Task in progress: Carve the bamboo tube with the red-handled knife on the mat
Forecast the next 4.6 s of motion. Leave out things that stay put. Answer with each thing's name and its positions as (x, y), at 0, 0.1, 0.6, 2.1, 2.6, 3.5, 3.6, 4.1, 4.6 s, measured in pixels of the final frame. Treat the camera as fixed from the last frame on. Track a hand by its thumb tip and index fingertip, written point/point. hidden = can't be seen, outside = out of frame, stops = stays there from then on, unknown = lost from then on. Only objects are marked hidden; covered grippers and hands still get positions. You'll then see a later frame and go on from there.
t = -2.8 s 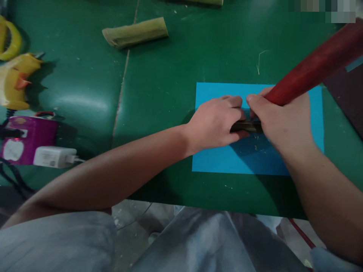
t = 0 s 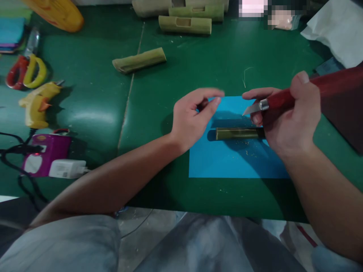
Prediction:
red-handled carving knife: (303, 92) (304, 92) (305, 105) (303, 129) (297, 129) (311, 131) (314, 129) (316, 123) (309, 125)
left hand: (221, 99)/(223, 89) (224, 106)/(224, 75) (231, 143)/(228, 132) (228, 141)/(230, 138) (230, 141)/(231, 139) (232, 141)/(231, 137) (232, 142)/(231, 137) (231, 141)/(230, 136) (229, 141)/(228, 136)
right hand: (328, 42)/(253, 99) (298, 56)/(251, 100) (246, 103)/(253, 116) (253, 138)/(256, 129) (253, 136)/(251, 130) (260, 132)/(266, 133) (261, 131)/(267, 132) (270, 123)/(270, 126) (256, 127)/(256, 127)

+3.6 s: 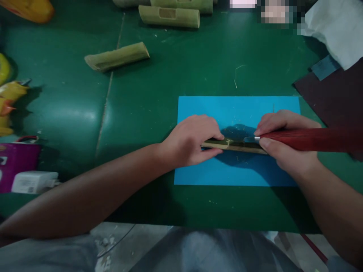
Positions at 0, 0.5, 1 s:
red-handled carving knife: (309, 139) (311, 132) (304, 133)
right hand: (252, 137)/(258, 140) (262, 130)/(262, 133) (247, 134)/(247, 133)

